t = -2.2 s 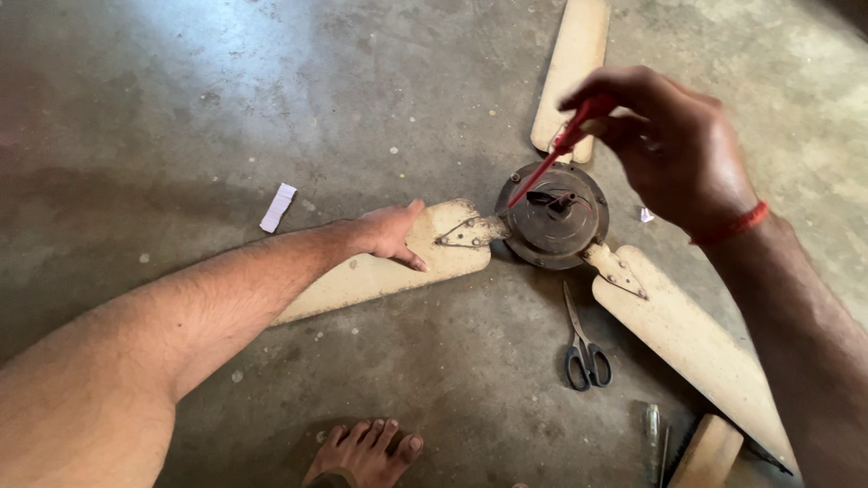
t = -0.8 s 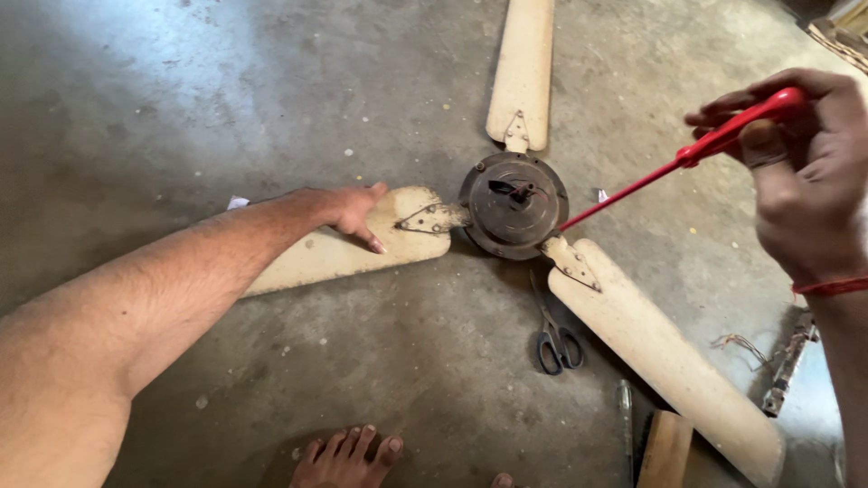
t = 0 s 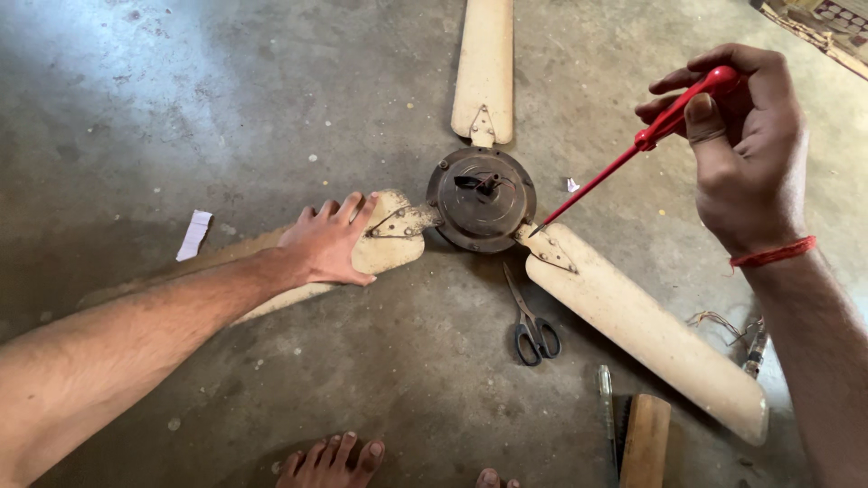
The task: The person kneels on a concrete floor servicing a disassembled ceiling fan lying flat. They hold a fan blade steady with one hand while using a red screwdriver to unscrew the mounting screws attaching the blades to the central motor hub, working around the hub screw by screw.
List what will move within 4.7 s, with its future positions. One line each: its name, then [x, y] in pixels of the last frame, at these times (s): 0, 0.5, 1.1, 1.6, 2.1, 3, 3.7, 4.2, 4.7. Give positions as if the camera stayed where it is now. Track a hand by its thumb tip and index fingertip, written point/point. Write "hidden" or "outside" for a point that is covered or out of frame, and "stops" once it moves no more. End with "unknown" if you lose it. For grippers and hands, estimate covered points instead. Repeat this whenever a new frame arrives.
red screwdriver: [642, 142] [645, 141] [636, 152] [640, 154] [641, 155] [602, 172] [610, 193] [589, 196] [588, 191]
right hand: [690, 90]/[703, 63] [698, 90]/[706, 61] [700, 121]/[692, 76] [709, 107]/[703, 80] [707, 109]/[702, 86] [632, 160]/[630, 113] [629, 176]/[648, 141] [610, 185]/[595, 147] [619, 185]/[602, 147]

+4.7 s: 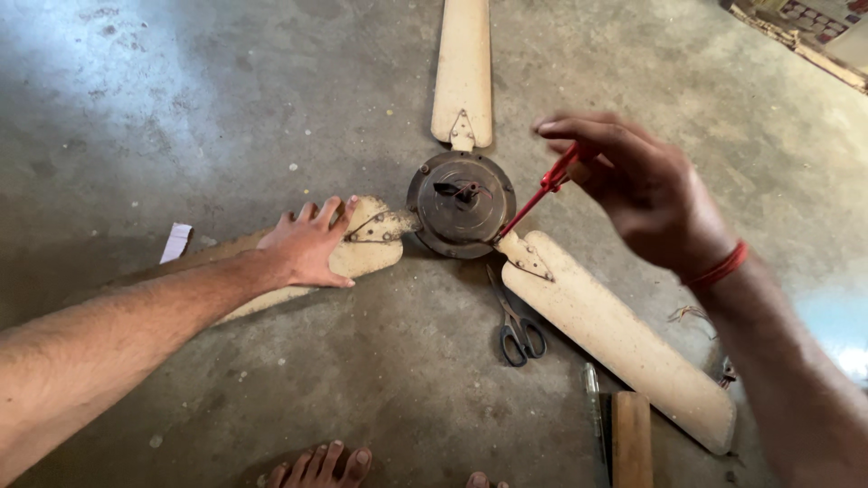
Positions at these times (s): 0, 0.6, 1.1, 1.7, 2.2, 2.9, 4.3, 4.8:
red screwdriver: [548, 184] [580, 189] [553, 195] [575, 175] [614, 151] [613, 157] [614, 161] [608, 163]
left hand: [348, 287]/[352, 199] [346, 291]/[349, 202] [347, 293]/[348, 203] [348, 290]/[349, 200] [404, 271]/[393, 186] [399, 266]/[399, 193] stops
right hand: [578, 178]/[558, 141] [618, 171]/[614, 131] [574, 178]/[555, 162] [602, 151]/[604, 109] [643, 123]/[656, 79] [626, 138]/[658, 95] [628, 142]/[663, 96] [619, 145]/[649, 100]

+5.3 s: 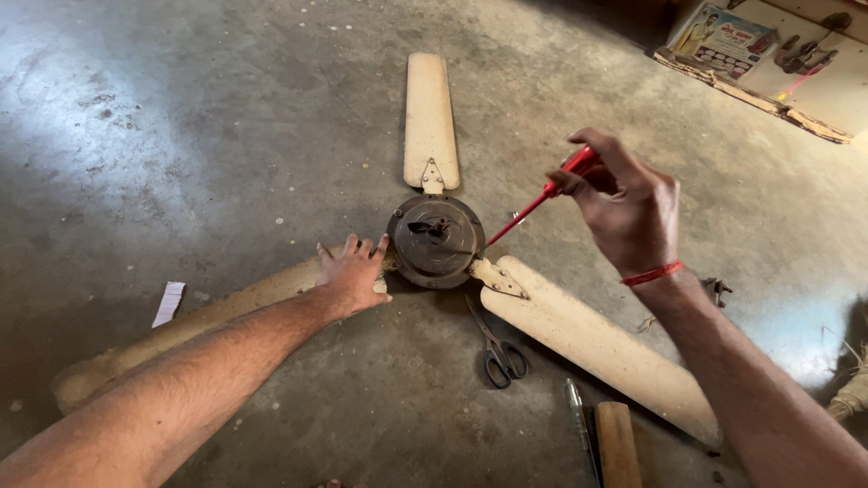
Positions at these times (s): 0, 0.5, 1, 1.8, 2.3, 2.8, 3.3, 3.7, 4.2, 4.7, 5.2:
red screwdriver: [547, 192] [543, 198] [534, 199] [536, 199] [519, 195] [521, 197] [543, 197] [638, 148] [583, 305] [584, 310] [629, 406]
left hand: [388, 302]/[383, 236] [387, 301]/[383, 235] [381, 300]/[373, 226] [372, 297]/[357, 231] [372, 297]/[358, 230] [373, 297]/[357, 229] [371, 295]/[357, 226] [361, 315]/[352, 227] [360, 316]/[357, 227] [354, 303]/[357, 224] [361, 290]/[365, 232]
right hand: [553, 176]/[570, 138] [547, 185]/[564, 147] [550, 194]/[540, 151] [533, 187]/[553, 132] [522, 176]/[527, 151] [544, 175]/[522, 158] [572, 183]/[566, 146] [680, 96]/[708, 48] [562, 317]/[570, 294] [562, 318]/[578, 318] [537, 355]/[562, 369]

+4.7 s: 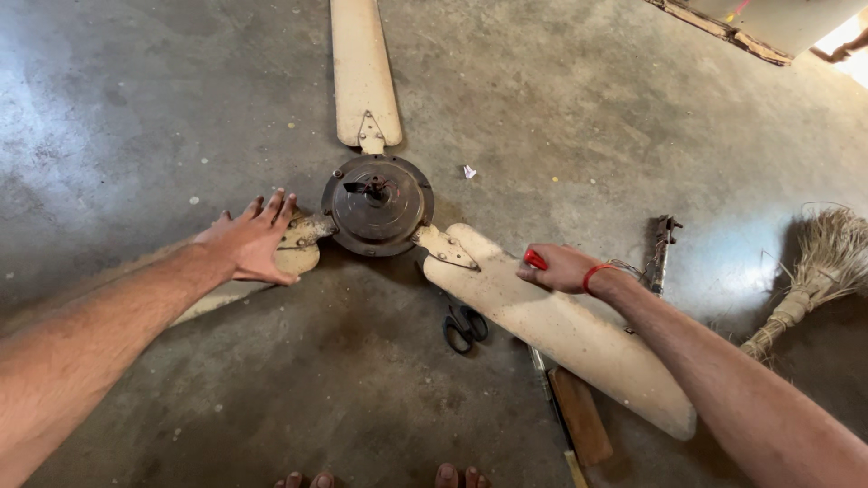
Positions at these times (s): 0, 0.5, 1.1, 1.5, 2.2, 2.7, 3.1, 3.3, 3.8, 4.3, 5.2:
red screwdriver: [541, 263] [587, 354] [549, 397] [539, 394] [520, 336] [384, 208] [381, 202] [480, 232] [554, 257] [465, 203] [475, 211]
ceiling fan motor with two blades: [377, 205] [378, 206] [376, 208] [375, 211] [374, 213] [365, 213] [364, 216] [365, 215] [367, 215] [361, 208] [358, 194]
detached cream fan blade: [364, 66] [364, 66] [364, 66] [364, 66] [364, 66] [364, 66] [364, 66] [364, 66] [364, 66] [364, 66] [327, 17]
left hand: [297, 283]/[289, 195] [302, 269]/[296, 204] [418, 392]/[417, 387] [415, 386]/[415, 380] [338, 383]/[343, 397] [270, 351]/[274, 358] [234, 328]/[206, 305] [233, 340]/[190, 273] [262, 308]/[239, 217] [295, 314]/[251, 226] [328, 311]/[266, 246]
right hand: [520, 273]/[536, 271] [496, 314]/[522, 325] [457, 344]/[477, 358] [457, 344]/[482, 355] [432, 290]/[442, 302] [371, 221]/[365, 200] [368, 220]/[376, 215] [394, 217]/[418, 225] [475, 217]/[479, 221] [465, 215]/[476, 190] [363, 120]/[407, 112]

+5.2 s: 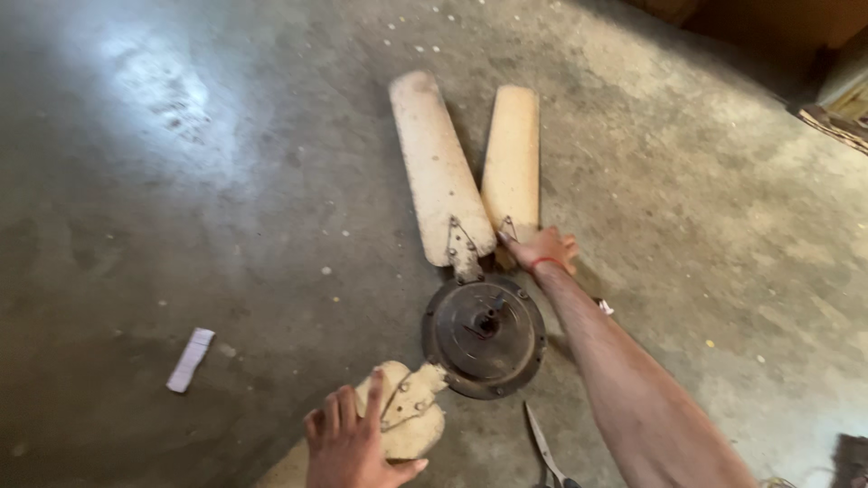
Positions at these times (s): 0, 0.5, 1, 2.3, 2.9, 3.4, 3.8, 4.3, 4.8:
ceiling fan motor with two blades: [484, 335] [486, 345] [484, 361] [490, 443] [490, 443] [490, 443] [490, 443] [484, 372] [481, 359]
detached cream fan blade: [511, 163] [532, 187] [793, 346] hidden outside outside hidden hidden outside
left hand: [417, 465]/[375, 367] [419, 477]/[378, 374] [388, 482]/[364, 365] outside/[536, 372] [447, 401]/[447, 416] [443, 353]/[434, 374] [709, 442]/[688, 333] [426, 394]/[408, 316] [405, 416]/[393, 345]
right hand: [501, 238]/[548, 237] [530, 234]/[539, 235] [662, 323]/[656, 304] [675, 455]/[662, 435] outside/[623, 467] [552, 487]/[596, 390] [664, 398]/[672, 352] [663, 447]/[667, 434] [611, 455]/[612, 445]

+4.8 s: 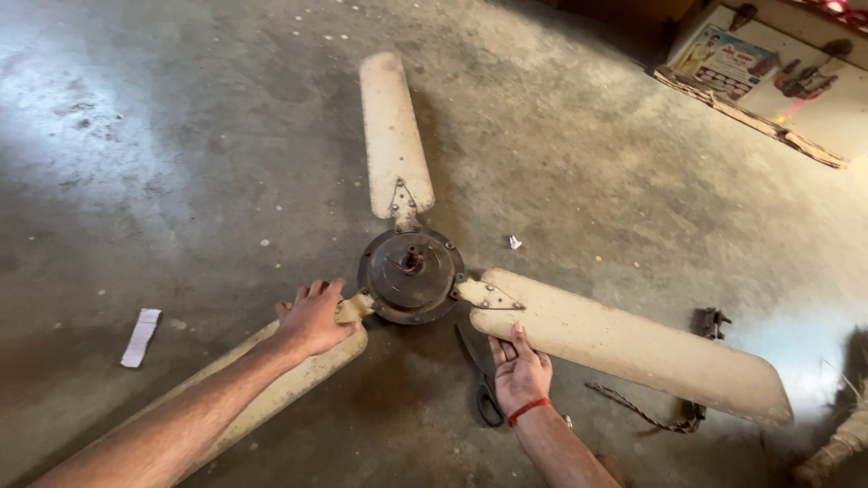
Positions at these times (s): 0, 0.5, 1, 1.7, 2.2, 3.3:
detached cream fan blade: [628, 346] [613, 356] [615, 356] [609, 344] [614, 329] [612, 324]
left hand: [355, 331]/[338, 279] [373, 320]/[356, 266] [386, 324]/[380, 257] [430, 326]/[452, 292] [427, 312]/[453, 279] [436, 318]/[452, 274]

